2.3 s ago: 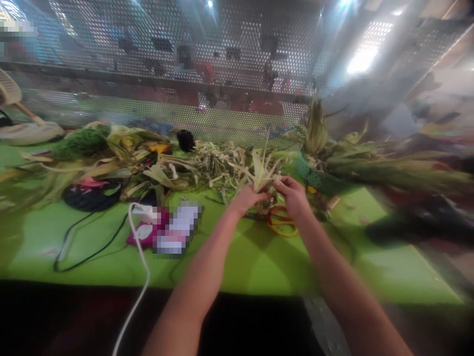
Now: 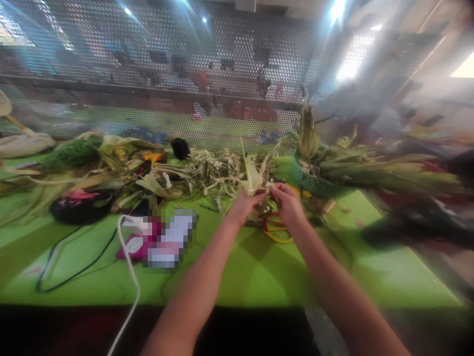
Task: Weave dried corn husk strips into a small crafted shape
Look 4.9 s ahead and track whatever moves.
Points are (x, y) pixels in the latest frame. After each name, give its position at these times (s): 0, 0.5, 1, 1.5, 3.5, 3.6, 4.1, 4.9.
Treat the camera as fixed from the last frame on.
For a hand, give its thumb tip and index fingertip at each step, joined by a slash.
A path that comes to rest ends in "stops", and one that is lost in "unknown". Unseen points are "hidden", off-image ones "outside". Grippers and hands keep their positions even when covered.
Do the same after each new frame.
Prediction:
bunch of dried corn husk strips: (253, 181) (252, 180) (253, 180) (250, 179) (228, 174) (229, 173) (237, 180) (240, 178)
left hand: (268, 195)/(268, 191) (267, 193)/(266, 190) (266, 196)/(264, 194) (256, 197)/(256, 195) (232, 176)/(242, 184) (225, 172)/(240, 181) (240, 181)/(244, 185) (250, 188)/(248, 195)
right hand: (271, 187)/(272, 191) (268, 188)/(270, 190) (274, 186)/(275, 186) (284, 180)/(287, 181) (256, 210)/(252, 201) (261, 225)/(255, 216) (273, 191)/(270, 184) (254, 191)/(254, 195)

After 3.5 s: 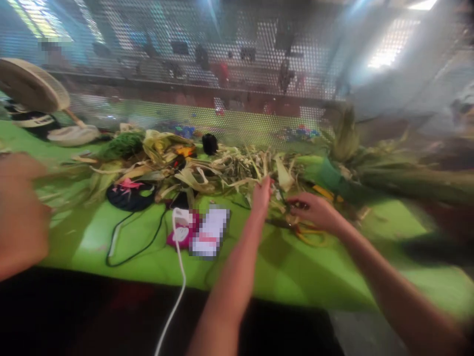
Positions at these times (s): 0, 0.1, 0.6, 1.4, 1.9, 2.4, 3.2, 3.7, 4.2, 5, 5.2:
bunch of dried corn husk strips: (262, 174) (265, 173) (272, 180) (274, 179) (288, 181) (293, 185) (298, 197) (306, 194) (293, 187) (297, 190) (297, 189)
left hand: (268, 177)/(274, 184) (262, 172)/(274, 182) (275, 182)/(278, 186) (285, 189)/(282, 196) (291, 190)/(288, 197) (288, 184)/(294, 193) (300, 204)/(297, 195) (306, 202)/(298, 205) (296, 195)/(291, 196) (303, 198)/(296, 198) (304, 198)/(296, 198)
right hand: (292, 212)/(287, 203) (294, 227)/(288, 218) (310, 194)/(306, 187) (288, 193)/(286, 196) (296, 195)/(297, 198) (302, 195)/(302, 198) (297, 201)/(299, 194) (309, 194)/(307, 196) (304, 198)/(302, 191) (305, 195)/(306, 199) (307, 196)/(305, 199)

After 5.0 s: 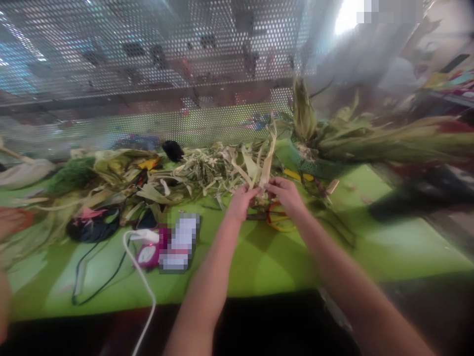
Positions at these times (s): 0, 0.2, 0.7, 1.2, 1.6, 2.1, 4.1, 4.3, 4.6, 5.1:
bunch of dried corn husk strips: (256, 181) (255, 180) (203, 174) (188, 179) (176, 183) (178, 183) (245, 174) (243, 172) (243, 172) (249, 175)
pale torn corn husk strip: (267, 163) (267, 162) (279, 160) (232, 164) (200, 166) stops
left hand: (262, 188)/(259, 188) (263, 188)/(258, 188) (211, 169)/(221, 177) unknown
right hand: (262, 185)/(266, 188) (265, 185)/(265, 189) (273, 178)/(275, 179) unknown

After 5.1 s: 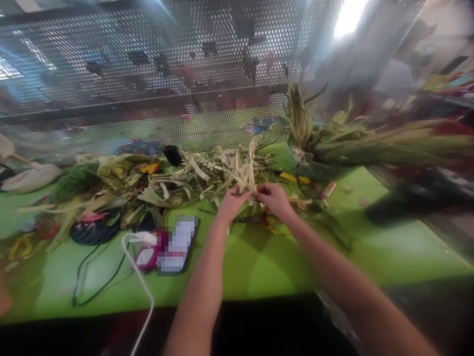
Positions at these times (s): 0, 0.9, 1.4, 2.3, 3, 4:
bunch of dried corn husk strips: (245, 179) (250, 182) (181, 177) (243, 179) stops
left hand: (252, 192)/(252, 188) (253, 191)/(252, 193) (155, 181)/(160, 197) (246, 182)/(251, 187) (247, 182)/(253, 185) (251, 185)/(255, 191)
right hand: (254, 194)/(256, 195) (259, 192)/(261, 192) (279, 183)/(278, 183) (261, 187)/(265, 187) (250, 201)/(252, 202) (253, 198)/(253, 198)

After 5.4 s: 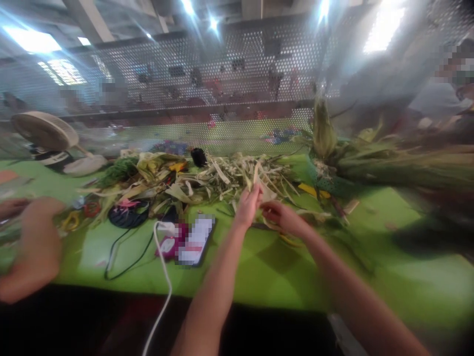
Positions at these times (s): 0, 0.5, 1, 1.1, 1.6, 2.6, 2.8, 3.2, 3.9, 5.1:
bunch of dried corn husk strips: (254, 182) (268, 190) (270, 189) (267, 191) (261, 199) (253, 205) (253, 205) (251, 205) (247, 204) (247, 204)
left hand: (258, 184)/(260, 193) (283, 204)/(285, 198) (281, 200)/(283, 205) (274, 195)/(275, 199) (255, 184)/(257, 187) (242, 183)/(244, 185) (243, 183)/(245, 184) (240, 183)/(243, 184) (233, 183)/(237, 183) (234, 183)/(241, 179)
right hand: (263, 212)/(263, 210) (279, 196)/(279, 197) (280, 195)/(279, 196) (280, 194)/(277, 191) (262, 211)/(264, 211) (262, 212)/(266, 216) (261, 216)/(263, 214) (262, 216)/(265, 220) (257, 229)/(254, 210) (257, 227)/(255, 201)

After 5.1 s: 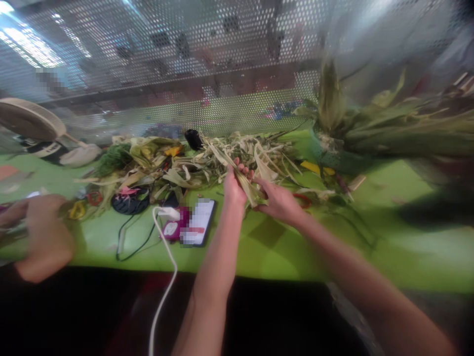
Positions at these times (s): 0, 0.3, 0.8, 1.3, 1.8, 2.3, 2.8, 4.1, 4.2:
bunch of dried corn husk strips: (245, 185) (245, 186) (248, 189) (246, 188) (253, 184) (252, 184) (251, 185) (255, 182) (255, 176)
left hand: (230, 165)/(237, 159) (231, 164)/(238, 159) (241, 161)/(244, 158) (233, 161)/(239, 158) (249, 162)/(254, 160) (246, 162)/(252, 161) (239, 161)/(247, 159) (254, 163)/(256, 169) (252, 162)/(255, 170)
right hand: (256, 208)/(254, 181) (258, 204)/(255, 190) (256, 203)/(255, 194) (258, 205)/(254, 197) (259, 200)/(264, 198) (258, 198)/(263, 197) (258, 201)/(259, 200) (254, 197)/(253, 195) (254, 201)/(255, 199)

